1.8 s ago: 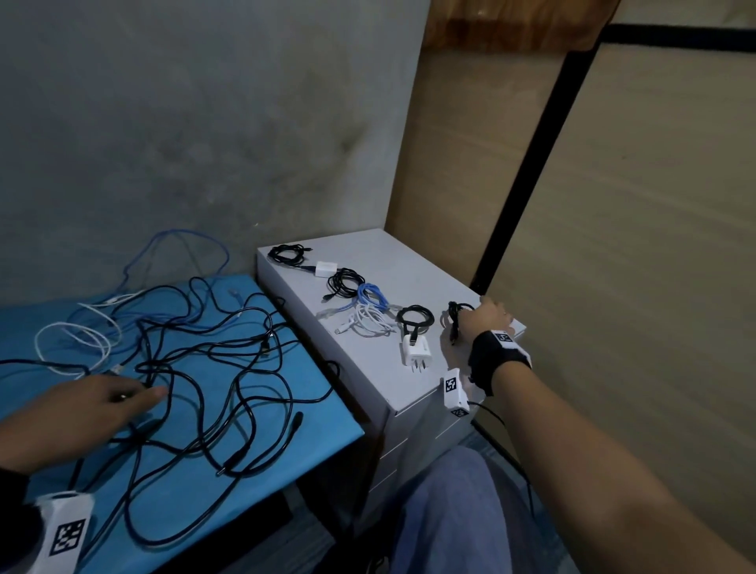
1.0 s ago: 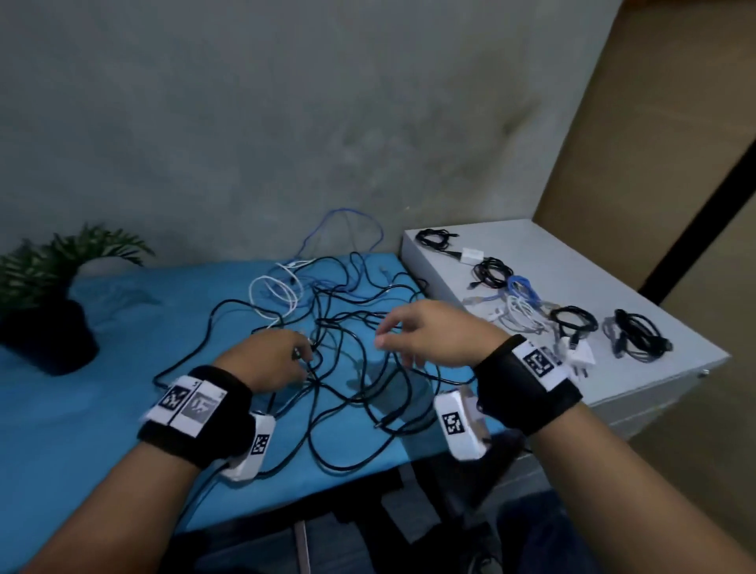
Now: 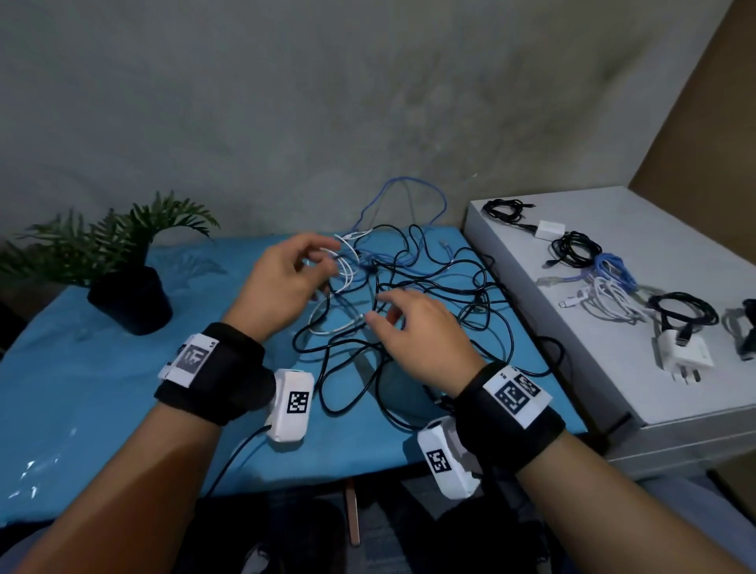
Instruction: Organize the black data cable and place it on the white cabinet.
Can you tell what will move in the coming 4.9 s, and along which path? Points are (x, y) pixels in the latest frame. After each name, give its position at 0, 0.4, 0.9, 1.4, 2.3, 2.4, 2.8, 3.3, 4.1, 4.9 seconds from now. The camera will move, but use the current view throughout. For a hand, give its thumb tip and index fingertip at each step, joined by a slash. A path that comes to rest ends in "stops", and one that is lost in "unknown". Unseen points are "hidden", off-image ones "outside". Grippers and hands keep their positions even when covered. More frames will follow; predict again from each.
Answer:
black USB data cable: (343, 302) (364, 267) (368, 211) (326, 250) (371, 249) (354, 249) (302, 203) (308, 215) (331, 217) (368, 248)
left hand: (330, 263)/(339, 249) (362, 230)/(373, 255) (323, 188)/(371, 206) (324, 199)/(346, 178) (358, 237)/(358, 259) (338, 221)/(337, 242) (273, 150)/(271, 176) (280, 162)/(290, 192) (295, 167)/(350, 160) (350, 216)/(380, 268)
right hand: (365, 311)/(374, 293) (378, 261)/(365, 279) (422, 239)/(416, 269) (353, 295)/(356, 310) (382, 250)/(380, 236) (375, 282)/(380, 277) (382, 323)/(384, 290) (374, 244)/(366, 218) (378, 237)/(354, 257) (390, 222)/(385, 216)

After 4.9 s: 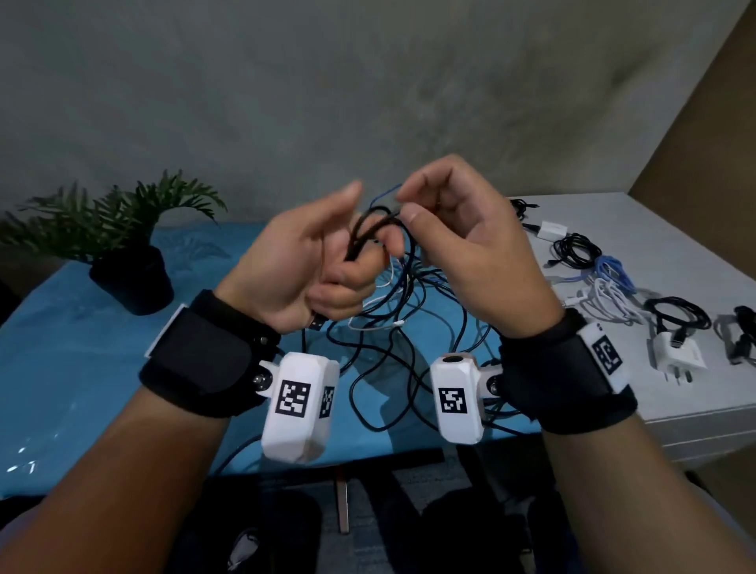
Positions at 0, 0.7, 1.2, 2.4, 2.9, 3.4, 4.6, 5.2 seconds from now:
black USB data cable: (378, 237) (379, 234) (299, 191) (345, 205) (317, 205) (334, 193) (350, 199) (333, 220)
left hand: (371, 201)/(399, 254) (373, 177)/(370, 220) (247, 117)/(301, 115) (343, 152)/(383, 150) (360, 214)/(356, 199) (313, 140)/(354, 137) (323, 135)/(392, 139) (383, 225)/(359, 264)
right hand: (409, 210)/(405, 204) (403, 198)/(401, 234) (366, 263)/(352, 279) (396, 229)/(377, 227) (384, 245)/(372, 243) (404, 208)/(388, 229) (371, 222)/(368, 250) (369, 266)/(390, 279)

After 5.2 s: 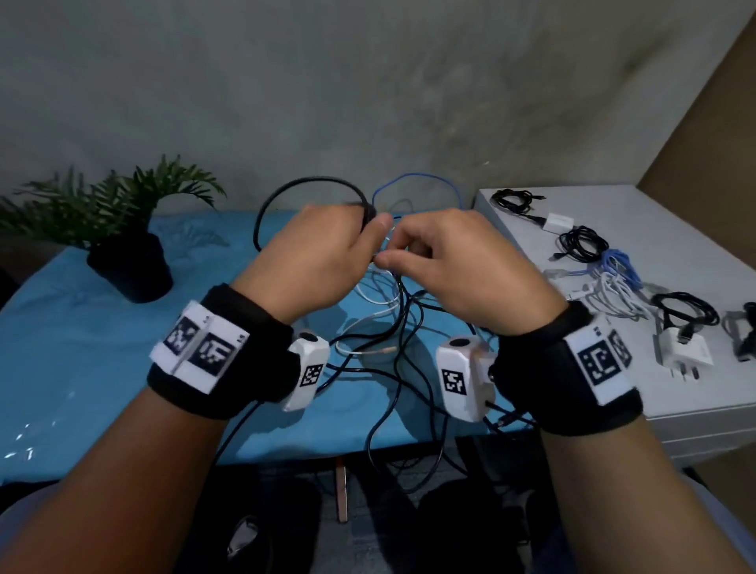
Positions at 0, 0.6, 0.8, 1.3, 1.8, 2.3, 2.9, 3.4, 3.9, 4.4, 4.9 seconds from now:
black USB data cable: (337, 207) (375, 231) (377, 233) (382, 231) (383, 215) (383, 224) (381, 227) (370, 231) (408, 220) (399, 208) (392, 194)
left hand: (388, 213)/(363, 254) (363, 145)/(355, 217) (366, 146)/(354, 215) (379, 142)/(377, 203) (361, 137)/(380, 192) (352, 171)/(345, 210) (392, 214)/(376, 212) (378, 213)/(373, 230) (407, 196)/(391, 210) (383, 162)/(376, 184) (370, 134)/(377, 170)
right hand: (373, 256)/(394, 269) (393, 171)/(348, 178) (398, 168)/(357, 154) (406, 161)/(375, 189) (414, 169)/(377, 155) (413, 171)/(380, 161) (414, 173)/(379, 162) (393, 173)/(359, 166) (436, 167)/(399, 167) (429, 162)/(391, 147) (426, 174)/(417, 175)

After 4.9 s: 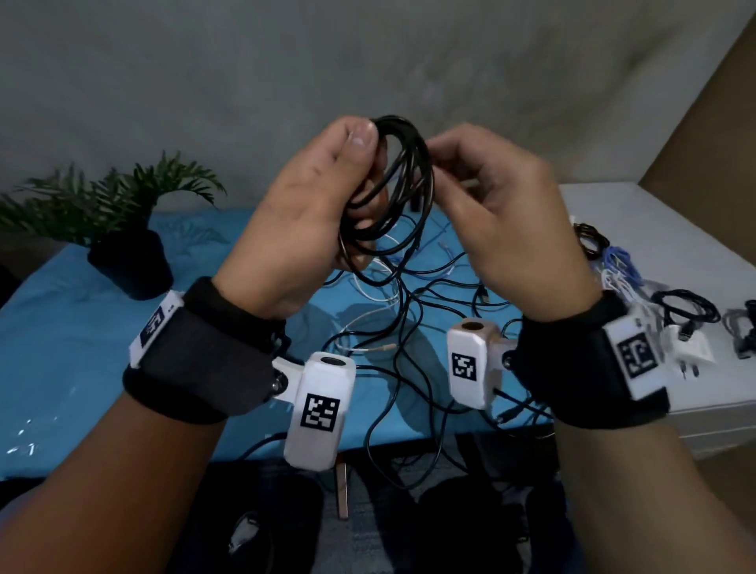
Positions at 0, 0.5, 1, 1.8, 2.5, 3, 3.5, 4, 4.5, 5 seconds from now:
black USB data cable: (390, 189) (379, 185) (371, 195) (392, 214) (386, 210) (386, 215) (387, 219) (379, 221) (371, 213) (363, 221)
left hand: (368, 129)/(374, 166) (364, 118)/(363, 161) (358, 133)/(353, 174) (382, 160)/(382, 193) (388, 164)/(371, 202) (384, 175)/(362, 208) (395, 176)/(387, 204) (385, 174)/(369, 201) (363, 169)/(344, 193) (347, 134)/(316, 203)
right hand: (424, 170)/(415, 170) (407, 172)/(385, 166) (409, 179)/(383, 179) (432, 183)/(405, 188) (412, 184)/(387, 185) (405, 176)/(406, 187) (407, 187)/(398, 186) (404, 197)/(390, 191) (374, 216)/(362, 196) (420, 213)/(394, 184)

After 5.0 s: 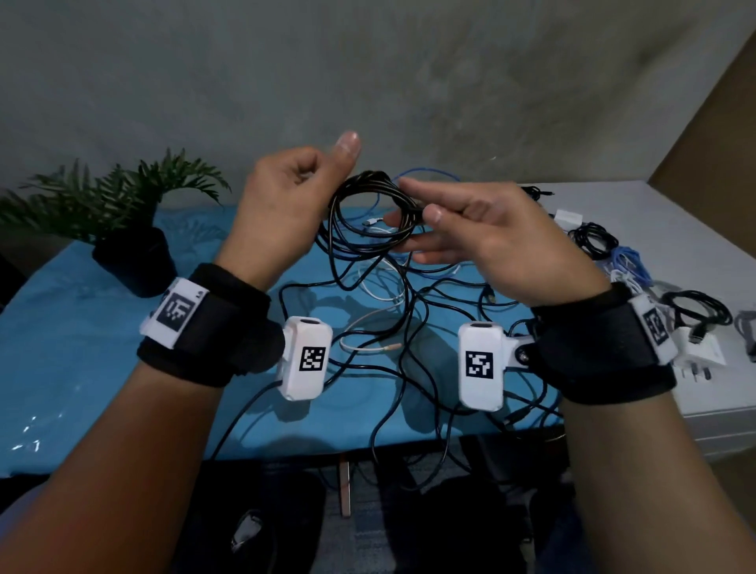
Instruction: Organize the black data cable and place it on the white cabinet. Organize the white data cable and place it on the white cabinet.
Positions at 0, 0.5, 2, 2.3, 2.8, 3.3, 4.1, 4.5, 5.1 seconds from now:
black USB data cable: (370, 219) (380, 229) (428, 197) (462, 195) (501, 203) (691, 221) (686, 246) (683, 261) (683, 261)
left hand: (355, 131)/(322, 201) (365, 170)/(324, 226) (374, 196)/(386, 235) (438, 252)/(434, 224) (417, 254)/(427, 255) (455, 298)/(444, 310) (456, 301)/(449, 309) (383, 265)/(373, 281) (376, 376)/(365, 352)
right hand: (429, 212)/(402, 182) (444, 214)/(417, 184) (455, 193)/(438, 202) (482, 192)/(462, 208) (516, 195)/(502, 199) (706, 227)/(704, 230) (640, 210)/(637, 227) (417, 248)/(412, 256) (367, 370)/(380, 352)

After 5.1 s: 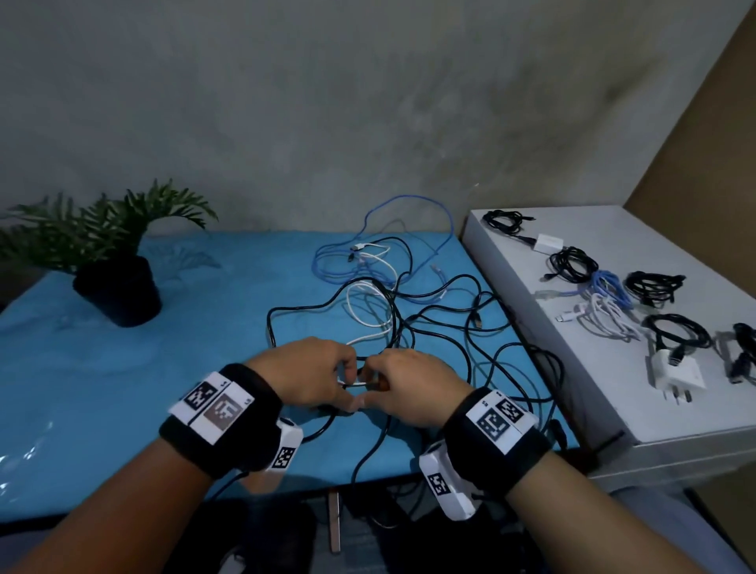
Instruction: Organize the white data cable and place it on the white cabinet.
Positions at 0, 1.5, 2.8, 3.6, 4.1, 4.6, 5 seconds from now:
white data cable: (366, 320) (351, 238) (337, 288) (291, 228) (318, 240) (327, 253) (328, 250)
left hand: (363, 406)/(352, 381) (299, 178)/(323, 200) (345, 240)/(352, 291) (257, 163)/(299, 150) (304, 188)/(332, 183) (301, 191)/(330, 209) (309, 199)/(341, 216)
right hand: (353, 400)/(366, 380) (358, 281)/(342, 295) (355, 276)/(349, 272) (337, 278)/(340, 314) (329, 262)/(333, 286) (332, 278)/(349, 314) (331, 287)/(352, 310)

